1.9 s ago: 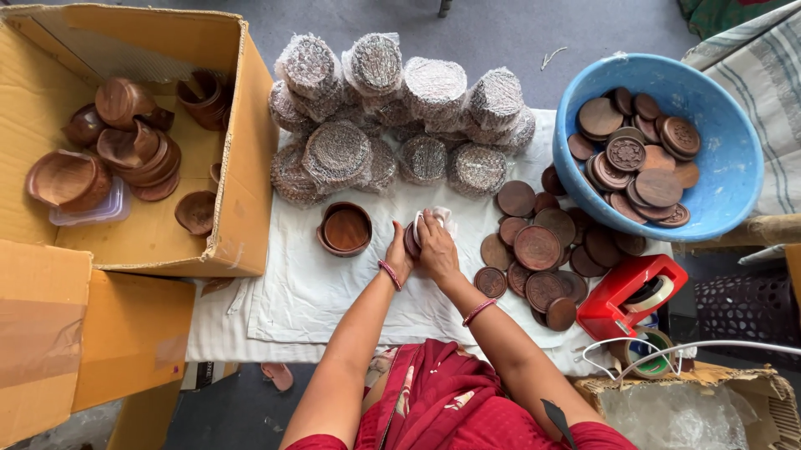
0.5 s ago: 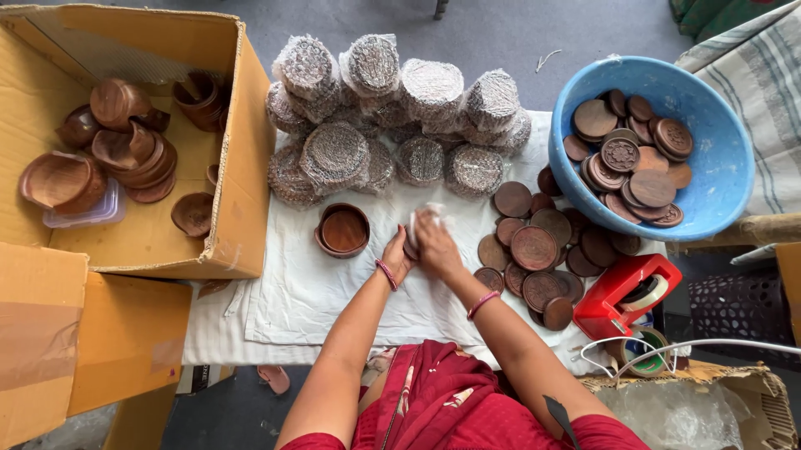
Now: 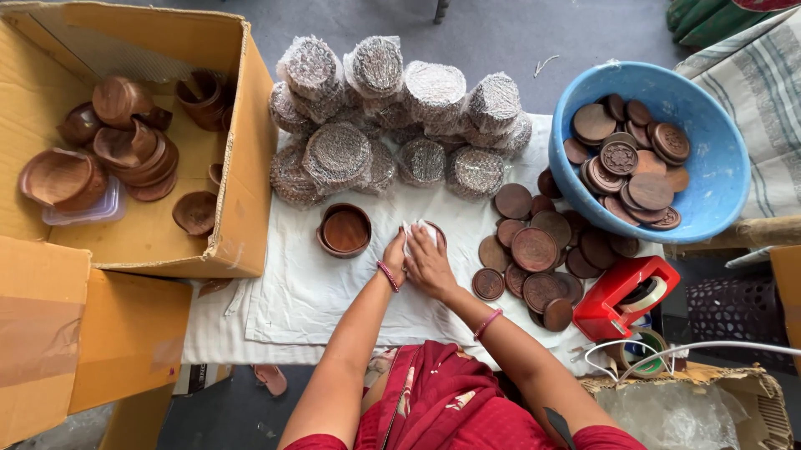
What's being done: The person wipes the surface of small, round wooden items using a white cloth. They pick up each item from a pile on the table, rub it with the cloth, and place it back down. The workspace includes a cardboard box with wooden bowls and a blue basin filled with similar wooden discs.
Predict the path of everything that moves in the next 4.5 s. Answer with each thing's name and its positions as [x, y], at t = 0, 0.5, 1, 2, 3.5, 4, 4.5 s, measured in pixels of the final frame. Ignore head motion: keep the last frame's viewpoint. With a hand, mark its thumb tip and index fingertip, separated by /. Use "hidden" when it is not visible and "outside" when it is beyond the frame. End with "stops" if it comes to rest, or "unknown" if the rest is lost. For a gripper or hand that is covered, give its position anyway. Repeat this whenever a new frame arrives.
round dark wooden coaster: [429, 238] [428, 237] [425, 243] [442, 225] [419, 248] [419, 242] [423, 236]
small white wiping cloth: [421, 233] [419, 239] [431, 263] [466, 239] [422, 240] [429, 221] [424, 243]
left hand: [401, 230]/[412, 228] [399, 225]/[420, 230] [406, 230]/[420, 229] [441, 235]/[421, 219] [390, 223]/[425, 231] stops
right hand: [409, 258]/[411, 232] [411, 261]/[411, 240] [435, 274]/[432, 261] [444, 237]/[442, 237] [424, 258]/[413, 239] [425, 237]/[431, 223] [418, 266]/[409, 244]

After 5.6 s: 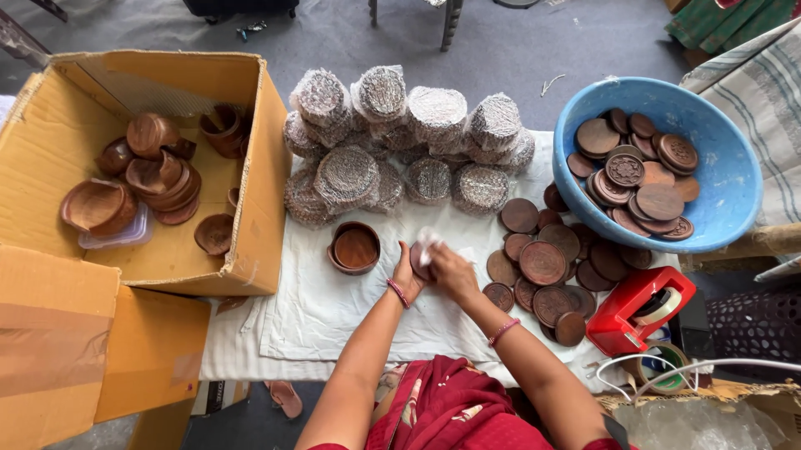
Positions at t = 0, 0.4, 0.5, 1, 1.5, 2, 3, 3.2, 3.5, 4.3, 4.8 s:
round dark wooden coaster: [423, 260] [434, 254] [434, 251] [430, 257] [425, 258] [434, 248] [433, 252] [437, 251] [432, 253] [453, 232] [450, 236]
small white wiping cloth: [428, 245] [424, 249] [427, 250] [426, 247] [430, 239] [421, 247] [425, 260] [428, 250] [441, 228] [437, 229] [424, 221]
left hand: [401, 240]/[429, 242] [397, 240]/[429, 236] [396, 241]/[428, 242] [398, 241]/[427, 238] [397, 242]/[429, 241] [396, 236]/[429, 237] [405, 238]/[434, 246] [413, 240]/[433, 241] [406, 232]/[440, 231] [405, 226]/[440, 216] [432, 226]/[445, 222]
right hand: [428, 272]/[425, 253] [426, 272]/[424, 248] [427, 267]/[421, 246] [430, 265]/[427, 246] [429, 263]/[424, 242] [429, 266]/[420, 246] [431, 283]/[425, 262] [431, 273]/[428, 255] [436, 252]/[437, 236] [430, 248]/[431, 227] [459, 234]/[439, 229]

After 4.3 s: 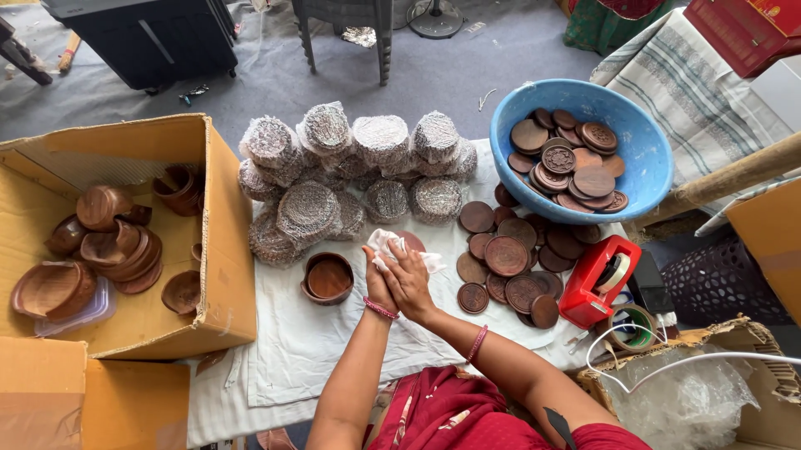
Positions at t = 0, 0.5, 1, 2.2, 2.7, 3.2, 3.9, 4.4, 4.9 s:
round dark wooden coaster: [408, 247] [409, 253] [416, 259] [407, 264] [402, 266] [396, 279] [393, 280] [400, 273] [394, 279]
small white wiping cloth: [393, 247] [381, 243] [423, 293] [436, 290] [390, 276] [400, 255] [395, 256] [393, 271] [399, 261]
left hand: [362, 250]/[394, 236] [389, 246]/[402, 240] [385, 241]/[409, 239] [359, 254]/[384, 248] [377, 259]/[393, 259] [369, 265]/[395, 259] [360, 266]/[394, 258] stops
right hand: [390, 267]/[387, 246] [417, 249]/[397, 248] [416, 257]/[416, 246] [417, 261]/[414, 257] [393, 284]/[386, 269] [396, 282]/[394, 254] [390, 286]/[388, 258] [385, 299]/[382, 265] [393, 293]/[390, 263]

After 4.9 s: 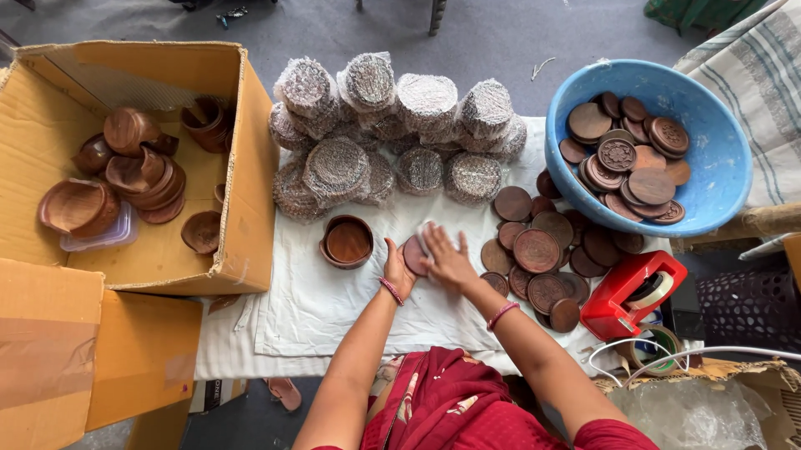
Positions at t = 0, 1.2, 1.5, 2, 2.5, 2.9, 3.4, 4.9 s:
right hand: [415, 270]/[416, 238] [409, 285]/[414, 246] [408, 282]/[411, 244] [418, 260]/[424, 229] [406, 282]/[409, 243] [400, 288]/[400, 249] [418, 256]/[428, 225] [404, 287]/[401, 251]

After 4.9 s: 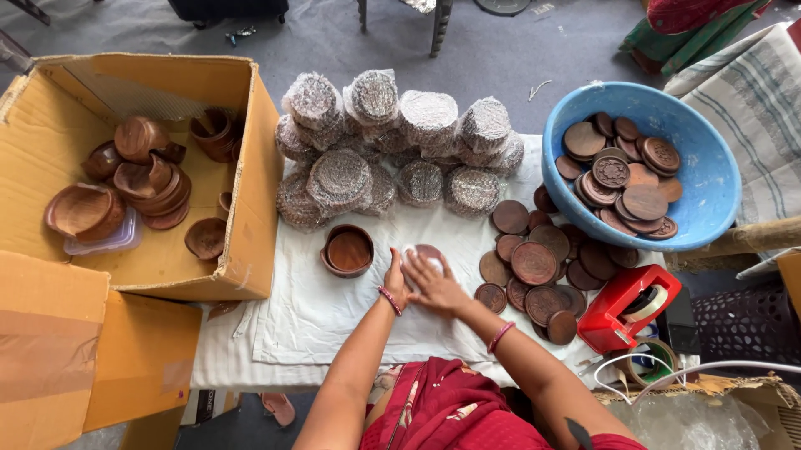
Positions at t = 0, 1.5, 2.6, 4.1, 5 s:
round dark wooden coaster: [425, 260] [416, 263] [418, 263] [450, 235] hidden
small white wiping cloth: [424, 262] [425, 241] [435, 247] [414, 219] [439, 222]
left hand: [391, 250]/[417, 251] [389, 246]/[417, 244] [407, 249]/[418, 242] [434, 226]/[447, 218] [407, 228]/[441, 226]
right hand: [405, 297]/[402, 261] [418, 272]/[422, 240] [429, 259]/[436, 234] [459, 230]/[437, 226] [432, 247]/[428, 222]

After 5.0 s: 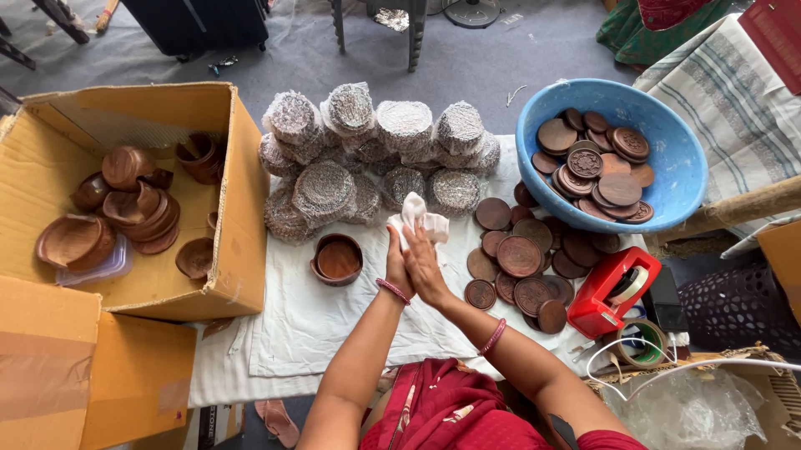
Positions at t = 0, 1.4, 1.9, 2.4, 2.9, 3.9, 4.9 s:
round dark wooden coaster: hidden [403, 242] [407, 247] [411, 252] [416, 257] hidden [403, 268]
small white wiping cloth: [419, 221] [424, 245] [402, 244] [414, 229] [443, 227] [412, 243] [412, 253]
left hand: [389, 230]/[423, 226] [388, 233]/[392, 229] [379, 223]/[406, 223] [381, 229]/[416, 224] [386, 237]/[405, 231] [388, 237]/[424, 231] [378, 250]/[404, 247]
right hand: [414, 245]/[410, 223] [419, 242]/[417, 243] [412, 255]/[419, 240] [408, 253]/[409, 230] [454, 215]/[453, 209] [421, 249]/[422, 228] [407, 270]/[410, 244]

